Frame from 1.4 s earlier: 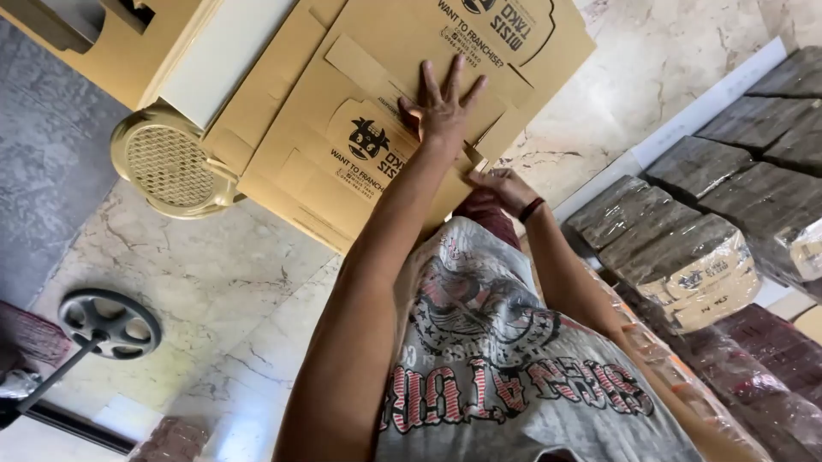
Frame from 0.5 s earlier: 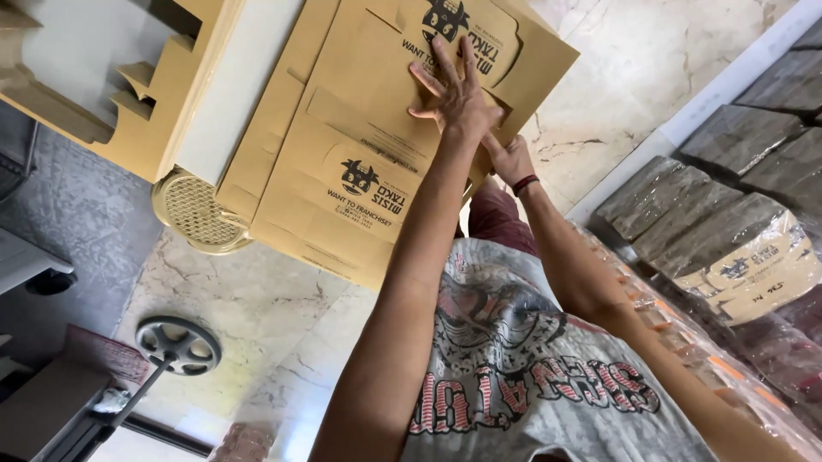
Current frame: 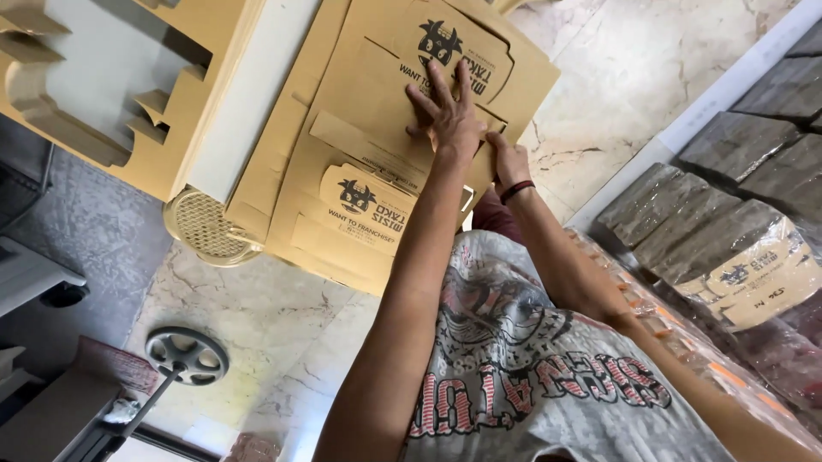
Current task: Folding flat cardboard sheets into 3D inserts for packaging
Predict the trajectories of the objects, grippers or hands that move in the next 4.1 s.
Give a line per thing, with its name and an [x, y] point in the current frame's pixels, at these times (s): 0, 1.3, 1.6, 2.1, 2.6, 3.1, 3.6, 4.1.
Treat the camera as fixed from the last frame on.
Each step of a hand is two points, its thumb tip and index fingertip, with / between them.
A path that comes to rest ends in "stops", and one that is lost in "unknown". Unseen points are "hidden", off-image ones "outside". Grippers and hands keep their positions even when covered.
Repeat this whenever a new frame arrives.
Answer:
printed die-cut cardboard sheets: [411, 141] [349, 243] [349, 243] [349, 243] [398, 180] [413, 185] [382, 234] [372, 225]
left hand: [476, 122]/[457, 60] [399, 234]/[417, 189] [337, 267]/[306, 191] [298, 253]/[334, 281] [356, 290]/[326, 297] [386, 300]/[386, 287] [384, 310]/[386, 317] [383, 292]/[379, 247]
right hand: [487, 131]/[485, 144] [387, 194]/[385, 154] [581, 201]/[447, 154] [554, 181]/[550, 223] [470, 208]/[498, 210] [437, 278]/[429, 262] [390, 328]/[402, 330] [400, 310]/[403, 302]

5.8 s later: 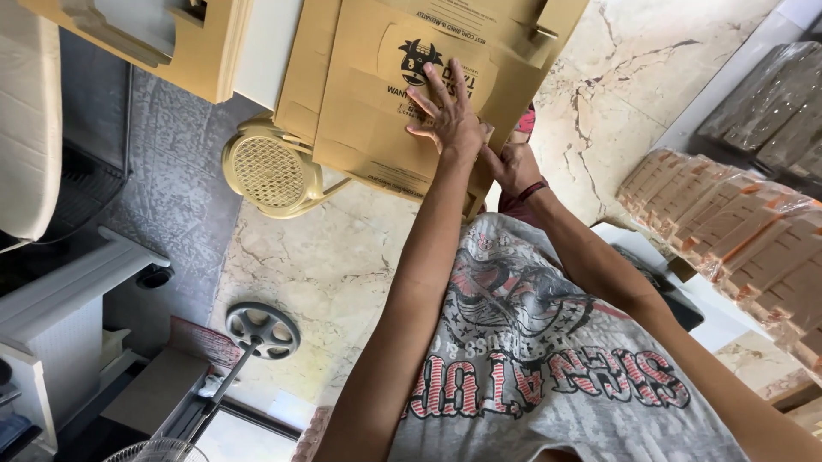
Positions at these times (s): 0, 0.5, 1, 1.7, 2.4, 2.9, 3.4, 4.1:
printed die-cut cardboard sheets: [443, 64] [448, 57] [445, 51] [470, 27] [536, 32] outside [416, 9] [434, 12]
left hand: [478, 127]/[449, 61] [468, 123]/[458, 58] [455, 123]/[457, 62] outside outside [333, 90]/[338, 61] [503, 134]/[518, 129] outside
right hand: [483, 147]/[499, 167] [489, 136]/[488, 130] [483, 139]/[491, 157] [449, 155]/[494, 133] [542, 173]/[562, 158] outside outside outside

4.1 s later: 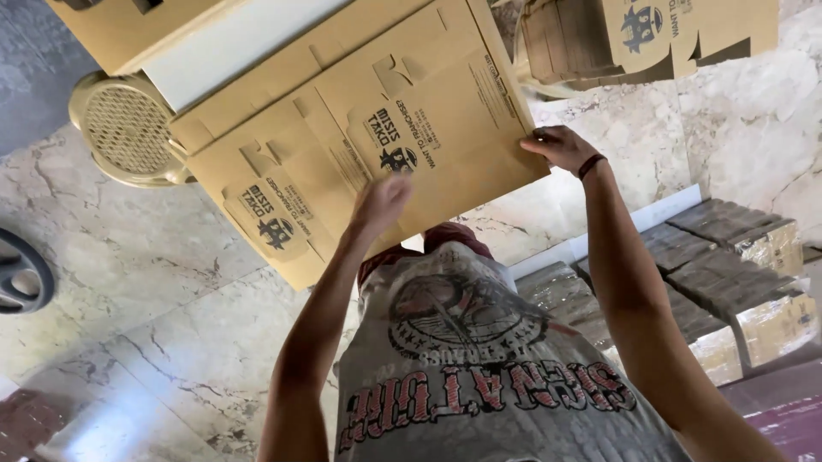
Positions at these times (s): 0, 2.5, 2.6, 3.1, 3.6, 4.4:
printed die-cut cardboard sheets: [362, 148] [391, 166] [391, 166] [391, 154] [392, 151] [399, 152]
left hand: [413, 190]/[412, 185] [551, 265]/[567, 232] [537, 272]/[548, 250] [471, 149]/[499, 101] [454, 154]/[483, 111] [429, 164]/[473, 123]
right hand: [518, 147]/[531, 148] [543, 142]/[519, 129] [554, 147]/[541, 154] [497, 168]/[489, 169] [489, 175]/[473, 183] [459, 175]/[457, 182]

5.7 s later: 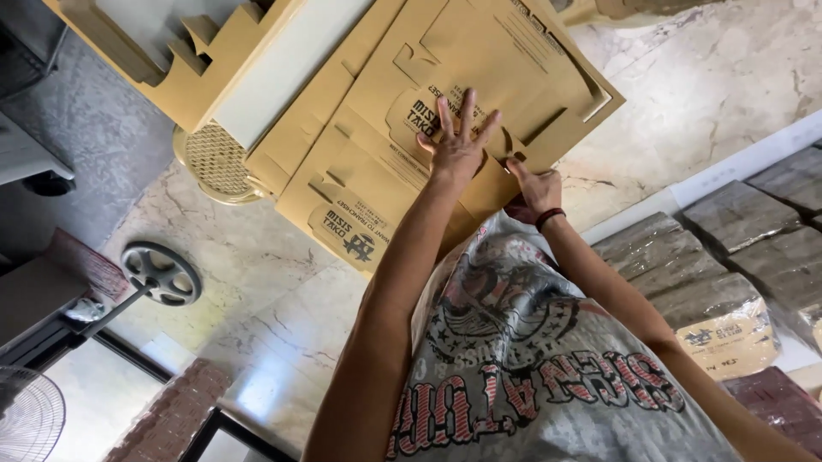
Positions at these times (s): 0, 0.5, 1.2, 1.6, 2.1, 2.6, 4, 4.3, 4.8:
printed die-cut cardboard sheets: [437, 135] [441, 133] [428, 132] [421, 132] [419, 129] [405, 147] [404, 138] stops
bunch of cut-out cardboard box blanks: hidden hidden hidden [490, 65] [494, 79] [492, 75] outside outside outside
left hand: [454, 145]/[494, 113] [459, 139]/[495, 112] [474, 160]/[478, 132] [556, 193]/[545, 128] [569, 167]/[569, 149] [579, 180]/[560, 170] outside outside outside
right hand: [503, 160]/[512, 174] [495, 166]/[508, 163] [528, 174]/[524, 178] [605, 111]/[605, 114] [613, 102]/[607, 98] [589, 76]/[587, 80] outside outside outside

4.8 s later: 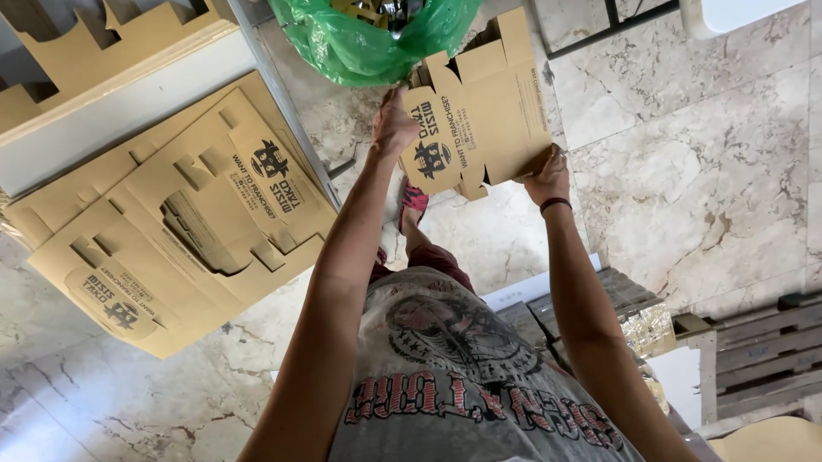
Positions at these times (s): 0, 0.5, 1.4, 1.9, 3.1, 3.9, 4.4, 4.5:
printed die-cut cardboard sheets: [190, 225] [190, 225] [203, 218] [209, 228] [215, 247] [212, 256] stops
bunch of cut-out cardboard box blanks: [475, 113] [434, 146] stops
left hand: [410, 125]/[410, 86] [366, 239]/[367, 226] [112, 346]/[112, 341] [201, 270]/[137, 255] [211, 279]/[158, 244] [171, 299]/[177, 259] [159, 310]/[174, 274] [173, 315]/[173, 275]
right hand: [527, 177]/[551, 144] [533, 179]/[563, 168] [215, 289]/[231, 278] [194, 304]/[205, 292] [181, 314]/[195, 315] [164, 330]/[193, 317] [163, 331]/[181, 347] [162, 332]/[173, 337]

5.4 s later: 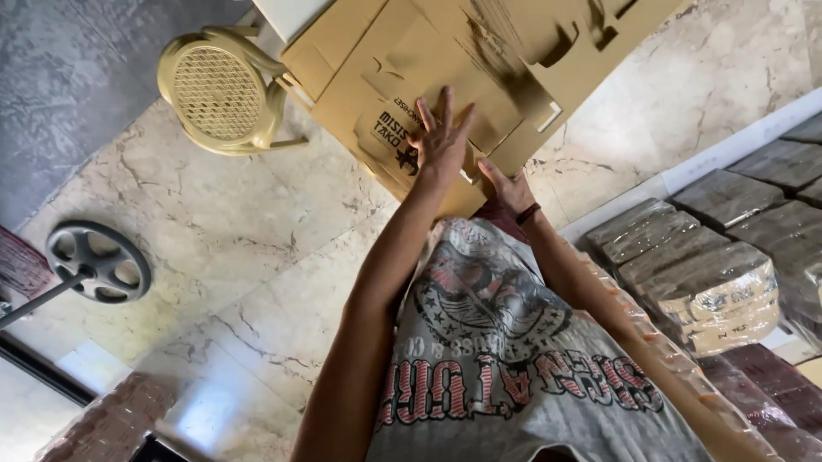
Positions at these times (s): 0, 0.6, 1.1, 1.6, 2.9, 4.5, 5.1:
printed die-cut cardboard sheets: [488, 71] [489, 42] [484, 32] outside outside outside outside
left hand: [446, 148]/[471, 108] [409, 191]/[371, 199] [406, 185]/[388, 189] [336, 138]/[321, 120] [288, 82]/[295, 77] outside outside
right hand: [471, 155]/[479, 152] [674, 32]/[673, 37] outside outside outside outside outside

